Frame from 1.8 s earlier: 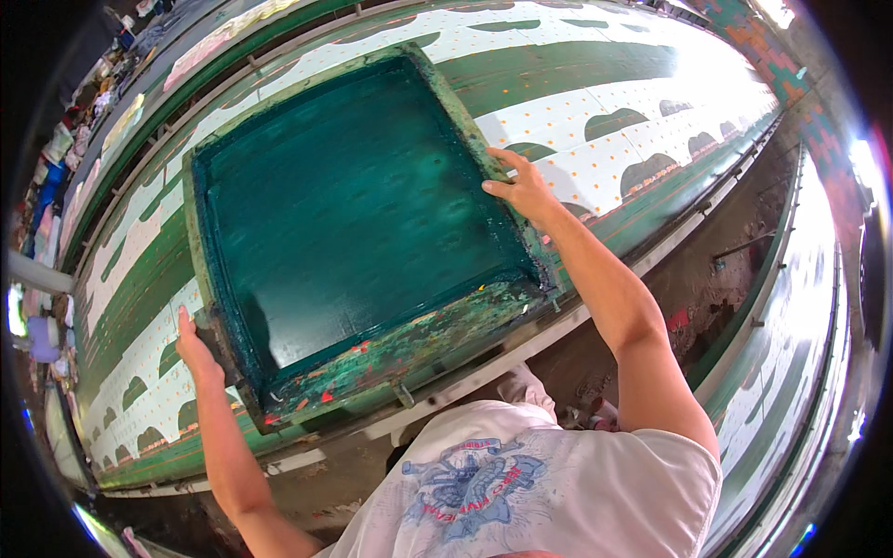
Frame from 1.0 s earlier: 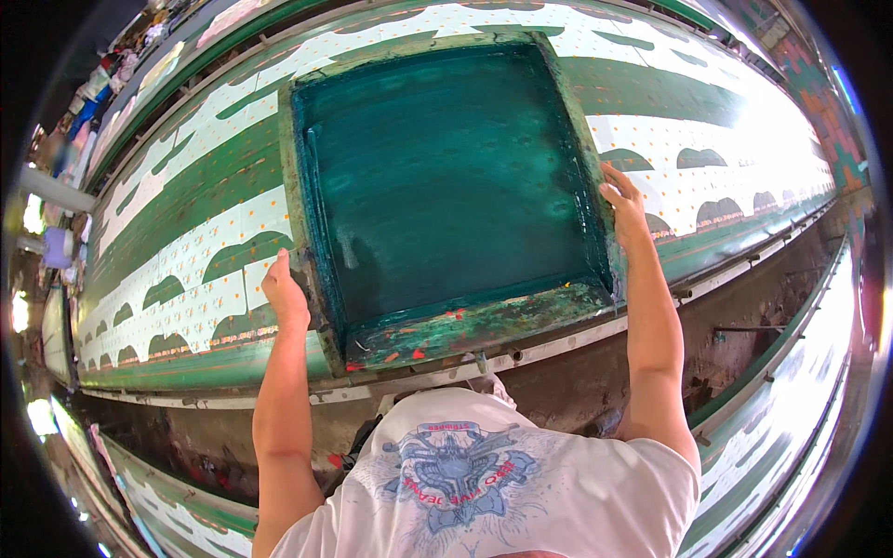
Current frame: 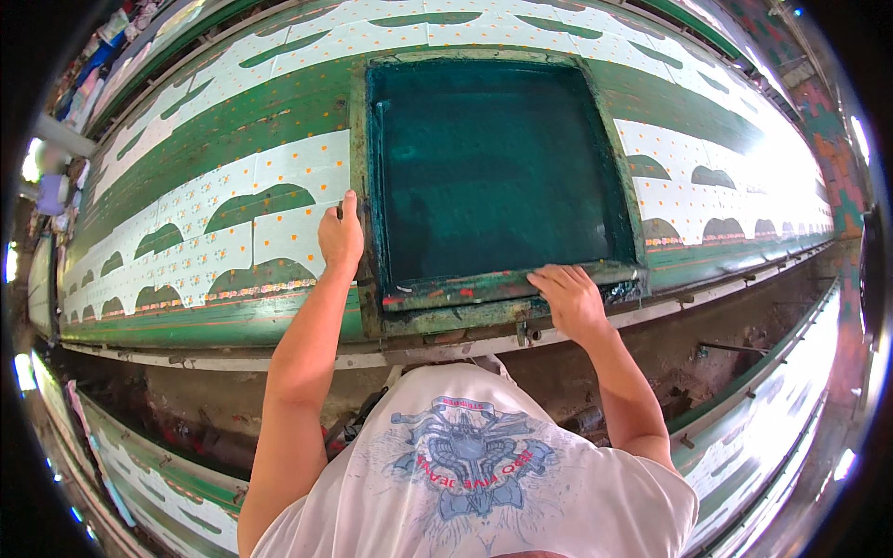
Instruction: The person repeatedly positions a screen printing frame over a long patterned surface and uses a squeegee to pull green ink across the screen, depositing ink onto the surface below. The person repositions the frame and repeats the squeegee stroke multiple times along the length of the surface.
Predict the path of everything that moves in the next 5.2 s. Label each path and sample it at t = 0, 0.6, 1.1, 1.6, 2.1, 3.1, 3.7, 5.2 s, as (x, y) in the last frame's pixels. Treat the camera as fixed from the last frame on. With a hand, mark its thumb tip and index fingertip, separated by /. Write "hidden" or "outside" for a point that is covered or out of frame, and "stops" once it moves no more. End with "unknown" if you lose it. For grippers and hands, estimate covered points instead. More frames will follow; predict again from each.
green screen printing frame: (491, 181) (488, 184) (490, 181) (490, 177) (491, 173) (498, 180) (505, 173) (526, 178)
paint-stained wooden squeegee: (508, 286) (512, 291) (500, 190) (485, 111) (482, 99) (506, 214) (513, 285) (509, 302)
left hand: (349, 193)/(343, 214) (363, 186)/(350, 194) (358, 193)/(347, 199) (346, 200)/(343, 209) (343, 203)/(339, 210) (349, 189)/(338, 200) (357, 188)/(341, 199) (312, 199)/(323, 226)
right hand: (545, 296)/(531, 281) (539, 294)/(516, 275) (517, 194)/(494, 177) (494, 119)/(474, 106) (495, 101)/(474, 93) (518, 223)/(501, 209) (509, 311)/(507, 280) (620, 210)/(631, 204)

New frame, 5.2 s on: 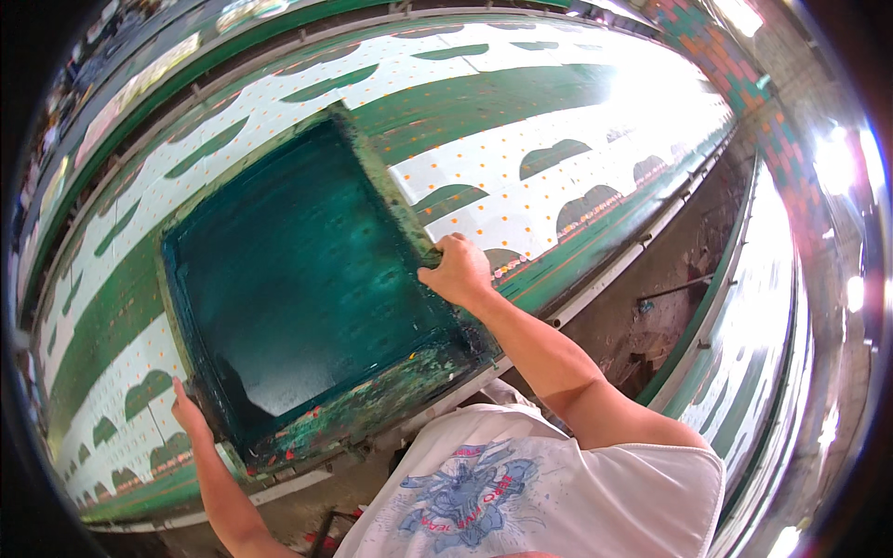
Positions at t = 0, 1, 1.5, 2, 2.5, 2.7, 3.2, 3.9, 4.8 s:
green screen printing frame: (318, 286) (537, 161) (563, 154) (577, 150) (568, 162) (571, 159) (575, 161) (564, 159) (557, 160)
paint-stained wooden squeegee: (366, 402) (586, 250) (610, 235) (620, 227) (612, 222) (604, 215) (612, 225) (540, 126) (530, 113)
left hand: (174, 378)/(195, 393) (408, 228)/(413, 234) (473, 209)/(460, 216) (496, 199)/(500, 228) (500, 191)/(487, 220) (505, 187)/(483, 209) (512, 185)/(483, 197) (506, 202)/(483, 211) (501, 207)/(484, 217)
right hand: (425, 271)/(441, 252) (606, 169)/(607, 162) (626, 165)/(627, 159) (636, 169)/(635, 155) (636, 219)/(628, 209) (620, 213)/(608, 208) (626, 221)/(612, 214) (548, 128)/(533, 122) (543, 112)/(528, 112)

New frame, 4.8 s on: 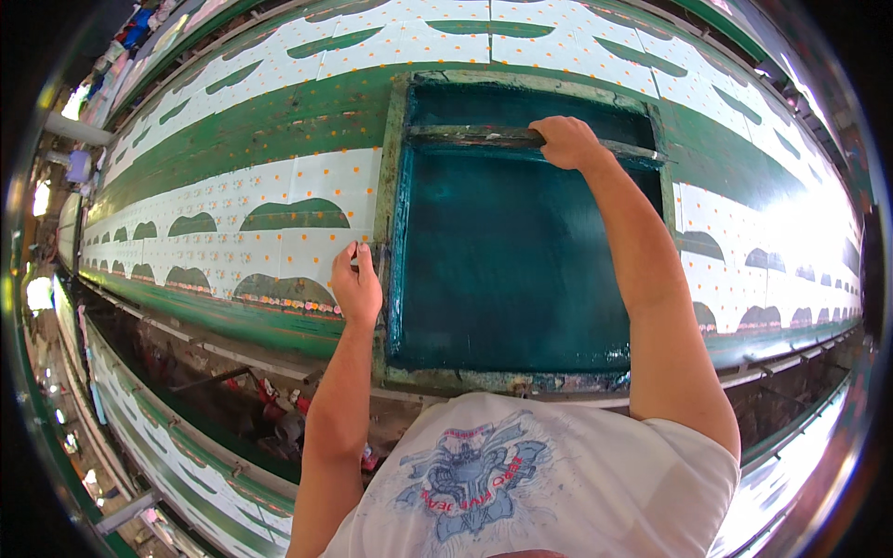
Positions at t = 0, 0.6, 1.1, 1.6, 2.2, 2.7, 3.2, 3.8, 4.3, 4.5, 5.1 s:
green screen printing frame: (523, 223) (530, 239) (536, 233) (547, 237) (543, 225) (541, 229) (557, 215) (672, 224) (757, 254) (768, 263) (768, 266)
paint-stained wooden squeegee: (533, 139) (530, 290) (525, 355) (531, 359) (524, 359) (525, 361) (536, 364) (670, 350) (753, 349) (763, 352) (766, 349)
left hand: (362, 245)/(357, 243) (370, 231)/(370, 230) (388, 226)/(371, 223) (368, 232)/(347, 245) (370, 233)/(353, 249) (354, 231)/(352, 253) (315, 229)/(329, 236) (421, 196)/(429, 201) (670, 250)/(662, 252) (700, 261)/(688, 264) (714, 266)/(699, 265)
right hand: (550, 146)/(533, 137) (544, 301)/(531, 282) (514, 372)/(519, 341) (645, 309)/(664, 290) (643, 307)/(659, 296) (641, 309)/(658, 291) (663, 289)/(658, 277) (758, 265)/(742, 255) (798, 278)/(785, 274) (804, 285)/(792, 282) (797, 275)/(797, 265)

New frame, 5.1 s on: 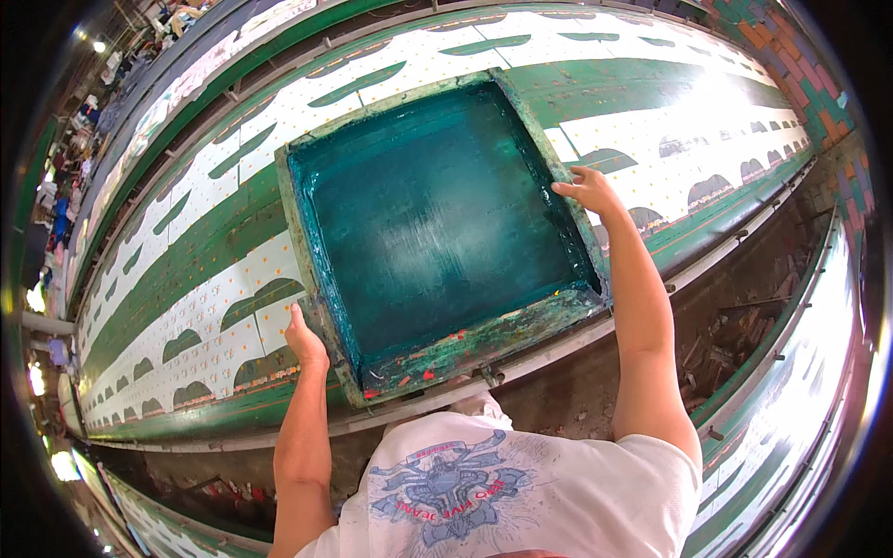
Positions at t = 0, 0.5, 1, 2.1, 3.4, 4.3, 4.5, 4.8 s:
green screen printing frame: (435, 230) (440, 233) (430, 237) (425, 248) (427, 232) (436, 236) stops
paint-stained wooden squeegee: (481, 343) (482, 347) (478, 344) (481, 326) (408, 163) (448, 247) (468, 291) (477, 324)
left hand: (290, 304)/(306, 303) (299, 307)/(323, 315) (298, 309)/(317, 316) (320, 284)/(324, 295) (316, 304)/(314, 310) (312, 294)/(313, 300) (313, 287)/(313, 295) (315, 281)/(315, 290)
right hand: (553, 187)/(571, 170) (544, 183)/(558, 181) (556, 208)/(553, 197) (498, 330)/(480, 319) (418, 161)/(403, 159) (457, 251)/(444, 245) (474, 302)/(461, 293) (479, 345)/(468, 320)

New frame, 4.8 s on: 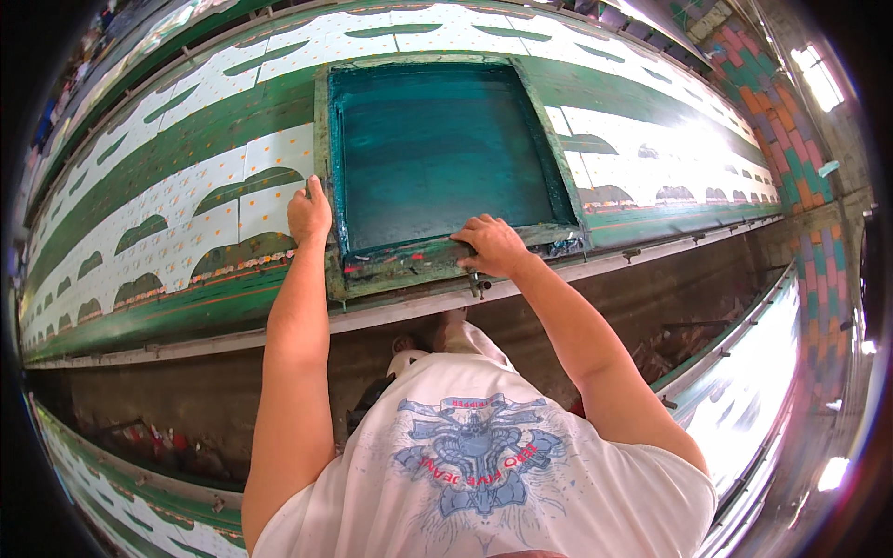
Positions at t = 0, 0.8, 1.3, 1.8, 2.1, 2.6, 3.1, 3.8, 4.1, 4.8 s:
green screen printing frame: (441, 165) (429, 170) (444, 157) (441, 160) (458, 156) (532, 139) (634, 141) (664, 152) (666, 156) (651, 160)
paint-stained wooden squeegee: (458, 251) (451, 267) (453, 274) (456, 282) (469, 273) (534, 245) (646, 222) (674, 227) (675, 227) (669, 218)
left hand: (314, 175)/(304, 192) (294, 189)/(282, 215) (296, 196)/(287, 222) (290, 208)/(282, 232) (285, 200)/(286, 218) (304, 158)/(307, 180) (517, 126)/(509, 144) (600, 150)/(600, 174) (609, 151)/(607, 175) (604, 154)/(591, 180)
right hand: (462, 264)/(455, 239) (584, 212)/(571, 220) (584, 202)/(573, 200) (603, 197)/(578, 190) (601, 184)/(576, 176) (652, 156)/(626, 148) (695, 161)/(681, 157) (713, 181)/(700, 177) (705, 185)/(701, 179) (692, 215)/(685, 206)

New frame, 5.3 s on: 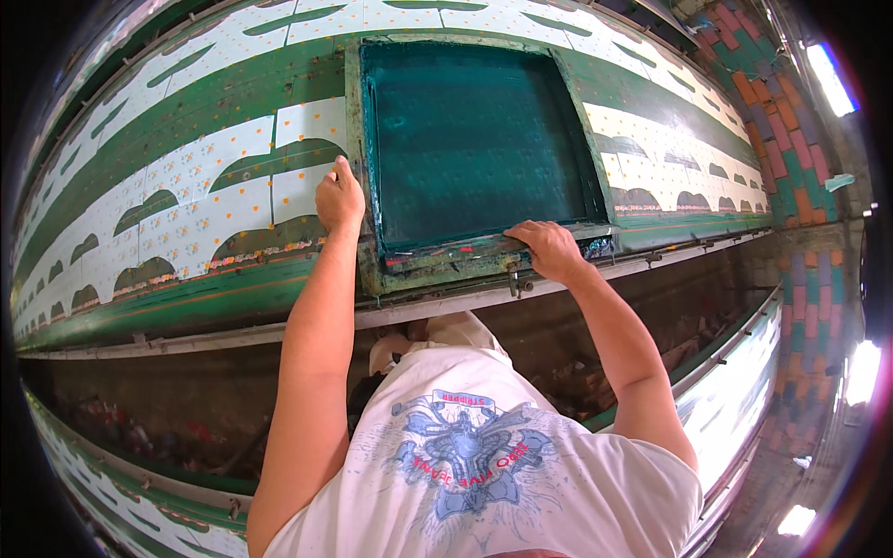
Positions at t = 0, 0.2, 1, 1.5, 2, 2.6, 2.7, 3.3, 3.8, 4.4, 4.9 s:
green screen printing frame: (477, 153) (476, 149) (472, 150) (469, 146) (469, 147) (471, 154) (474, 158) (483, 154) (467, 156) (489, 150) (495, 141)
paint-stained wooden squeegee: (497, 246) (495, 234) (469, 93) (466, 72) (458, 55) (484, 147) (487, 156) (504, 247) (515, 251) (511, 255) (516, 250)
left hand: (340, 156)/(340, 181) (342, 159)/(342, 183) (331, 174)/(328, 194) (331, 174)/(326, 195) (335, 181)/(329, 194) (338, 169)/(330, 188) (337, 169)/(329, 188) (338, 155)/(324, 175) (328, 163)/(310, 188) (329, 176)/(311, 197) (326, 173)/(310, 197)
right hand: (533, 247)/(509, 231) (527, 238)/(504, 220) (488, 103)/(468, 89) (487, 80)/(468, 68) (482, 62)/(462, 55) (507, 150)/(484, 143) (508, 159)/(485, 151) (509, 259)/(498, 233) (569, 226)/(568, 206) (625, 190)/(604, 179) (636, 184)/(610, 171)

